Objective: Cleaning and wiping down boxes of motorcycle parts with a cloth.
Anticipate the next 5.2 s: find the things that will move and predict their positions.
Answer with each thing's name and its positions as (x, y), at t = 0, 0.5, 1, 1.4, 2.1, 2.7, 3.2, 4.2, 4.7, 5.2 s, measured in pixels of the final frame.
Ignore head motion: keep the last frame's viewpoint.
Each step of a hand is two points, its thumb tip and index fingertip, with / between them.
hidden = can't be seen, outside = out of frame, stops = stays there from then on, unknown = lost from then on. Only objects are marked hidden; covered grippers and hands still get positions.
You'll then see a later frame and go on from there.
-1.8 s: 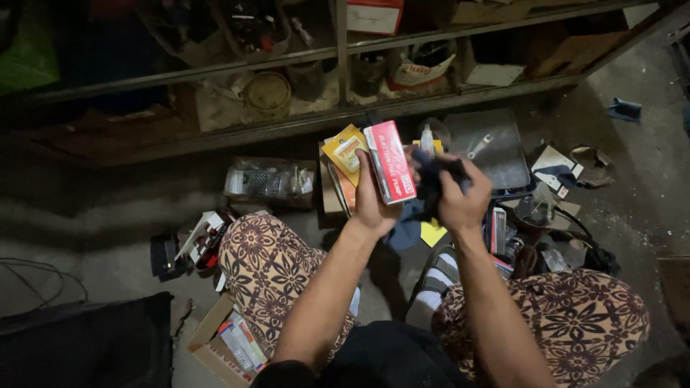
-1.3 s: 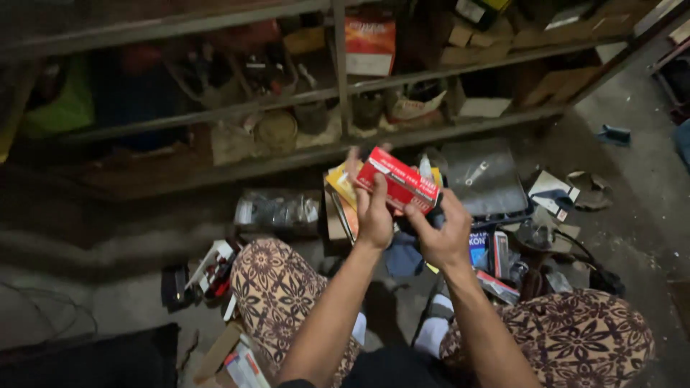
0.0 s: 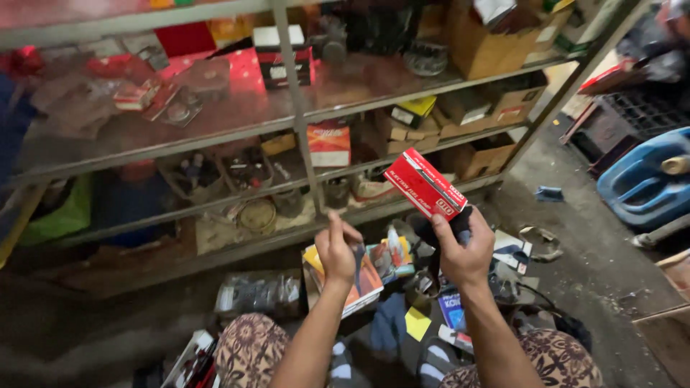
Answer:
red fuel pump box: (425, 185) (540, 49) outside outside outside hidden hidden hidden hidden hidden
dark blue wiping cloth: (461, 224) (563, 103) (588, 8) outside outside (510, 138) (428, 291) (432, 309) (431, 306) (537, 292)
left hand: (332, 217)/(357, 238) (404, 276)/(413, 276) (511, 61)/(517, 58) outside outside (480, 199)/(487, 169) (391, 303)/(416, 295) (450, 317)/(428, 294) (434, 331)/(421, 300) (376, 276)/(376, 274)
right hand: (438, 216)/(443, 208) (539, 84)/(559, 92) outside outside outside (534, 98)/(527, 93) (448, 273)/(445, 266) (475, 310)/(439, 280) (435, 308)/(431, 292) (553, 279)/(534, 271)

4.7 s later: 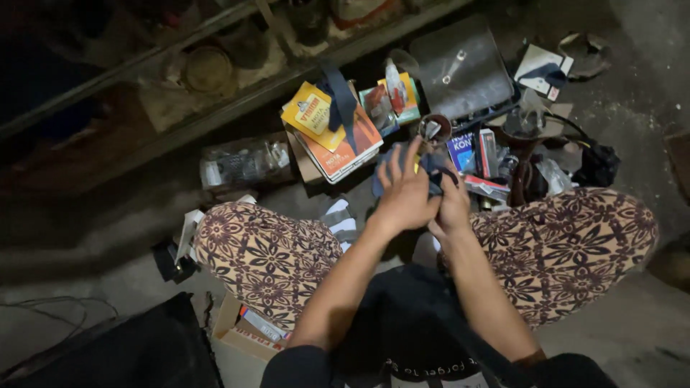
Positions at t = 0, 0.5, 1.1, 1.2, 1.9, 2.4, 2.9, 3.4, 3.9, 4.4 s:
dark blue wiping cloth: (437, 172) (575, 143) (519, 174) (502, 171) (478, 171) (450, 163) (455, 165) (457, 169) (469, 188) (481, 193)
gray parts box with red stripe: (487, 153) (487, 153) (487, 153) (491, 151) (489, 142) (431, 135) (434, 145) (436, 150) (453, 164) (464, 166)
left hand: (438, 200)/(425, 167) (372, 141)/(371, 138) (409, 154)/(409, 153) (408, 154)/(409, 153) (416, 160)/(416, 157) (434, 141)/(420, 120) (432, 170)/(423, 149) (446, 172)/(423, 153) (446, 181)/(438, 161) (449, 195)/(438, 178)
right hand: (441, 174)/(438, 155) (603, 125)/(578, 117) (503, 135)/(527, 143) (490, 149)/(513, 154) (478, 159)/(493, 156) (434, 159)/(442, 160) (437, 158)/(449, 155) (437, 159)/(448, 157) (442, 178)/(459, 176) (453, 187)/(470, 182)

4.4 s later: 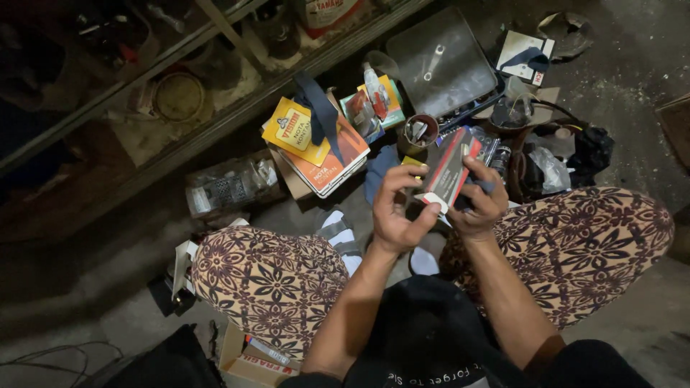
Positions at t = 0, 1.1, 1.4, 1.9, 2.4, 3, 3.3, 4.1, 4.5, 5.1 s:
dark blue wiping cloth: (470, 194) (473, 193) (468, 195) (468, 194) (464, 192) (452, 195) (473, 186) (484, 184) stops
gray parts box with red stripe: (448, 170) (460, 166) (450, 169) (450, 166) (446, 166) (409, 184) (428, 188) (454, 178) stops
left hand: (437, 204)/(423, 188) (441, 203)/(427, 188) (427, 197)/(416, 185) (423, 202)/(419, 190) (425, 203)/(413, 190) (393, 183)/(402, 164) (412, 190)/(400, 166) (431, 209)/(420, 184) (435, 212)/(423, 191) (430, 215)/(420, 191)
right hand: (440, 191)/(458, 183) (440, 187)/(460, 184) (440, 188)/(455, 184) (443, 183)/(456, 182) (436, 184)/(449, 180) (429, 209)/(430, 164) (446, 203)/(443, 155) (456, 194)/(464, 150) (456, 197)/(467, 154) (453, 199)/(462, 157)

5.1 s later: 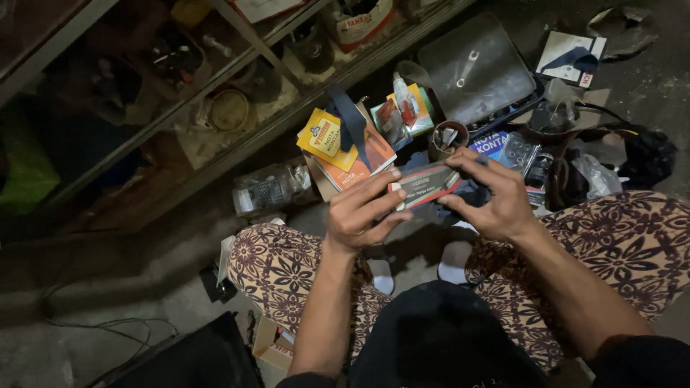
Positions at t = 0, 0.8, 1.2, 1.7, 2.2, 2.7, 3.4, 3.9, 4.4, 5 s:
dark blue wiping cloth: (472, 192) (475, 191) (471, 189) (447, 188) (425, 194) (406, 201) (449, 131) (404, 166) (431, 74) (354, 148)
gray parts box with red stripe: (426, 185) (432, 168) (432, 165) (403, 160) (397, 153) (414, 162) (430, 193) (403, 196) (398, 139) (365, 103)
left hand: (412, 216)/(399, 193) (390, 188)/(384, 165) (399, 192)/(392, 183) (389, 182)/(370, 160) (385, 172)/(376, 138) (383, 177)/(409, 166) (412, 185)/(424, 176) (392, 184)/(394, 170) (401, 160)/(382, 126) (324, 111)/(370, 111)
right hand: (442, 201)/(450, 160) (446, 181)/(464, 154) (444, 182)/(462, 155) (426, 188)/(444, 144) (420, 201)/(424, 175) (398, 206)/(406, 195) (429, 142)/(443, 138) (398, 173)/(410, 166) (436, 50)/(434, 58) (356, 144)/(363, 132)

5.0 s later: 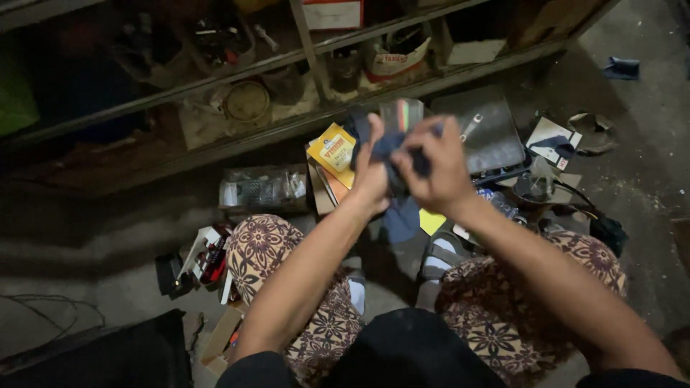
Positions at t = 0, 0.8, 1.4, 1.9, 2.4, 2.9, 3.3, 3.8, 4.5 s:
dark blue wiping cloth: (397, 154) (426, 145) (429, 124) (423, 142) (429, 141) (423, 150) (400, 138) (409, 168) (448, 135)
gray parts box with red stripe: (403, 124) (350, 125) (406, 186) (407, 201) (406, 200) (410, 203) (401, 188) (361, 136) (421, 184)
left hand: (366, 120)/(404, 132) (308, 120)/(341, 106) (388, 137)/(412, 139) (408, 176)/(417, 173) (413, 178)/(410, 180) (414, 179)/(415, 177) (382, 142)/(401, 144) (327, 127)/(370, 123) (408, 166)/(415, 177)
right hand: (399, 151)/(410, 143) (424, 158)/(430, 147) (432, 127)/(435, 99) (412, 137)/(413, 139) (413, 162)/(418, 148) (411, 160)/(416, 146) (399, 142)/(415, 125) (398, 184)/(415, 163) (458, 132)/(475, 121)

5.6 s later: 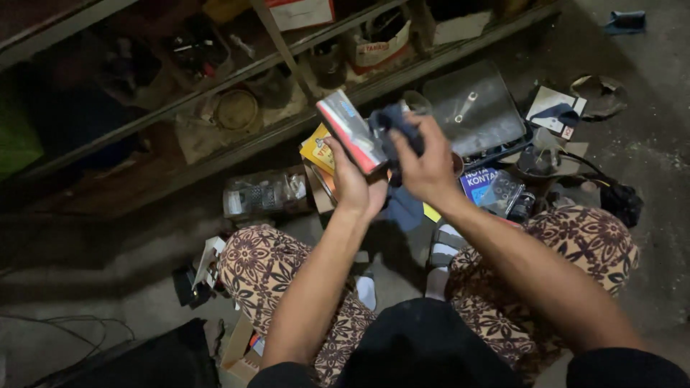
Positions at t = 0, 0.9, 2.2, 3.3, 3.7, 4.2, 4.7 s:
dark blue wiping cloth: (397, 131) (370, 190) (410, 139) (363, 191) (411, 126) (385, 143) (380, 158)
gray parts box with red stripe: (351, 133) (364, 152) (406, 191) (347, 142) (401, 183) (398, 193) (332, 152)
left hand: (326, 144)/(365, 128) (334, 147)/(357, 132) (395, 177)/(401, 168) (315, 145)/(330, 115) (385, 167)/(396, 146) (371, 151)/(382, 136) (278, 146)/(327, 121)
right hand: (395, 134)/(405, 123) (370, 203)/(373, 184) (405, 142)/(405, 138) (378, 206)/(353, 174) (407, 135)/(406, 104) (395, 149)/(389, 117) (385, 178)/(376, 146)

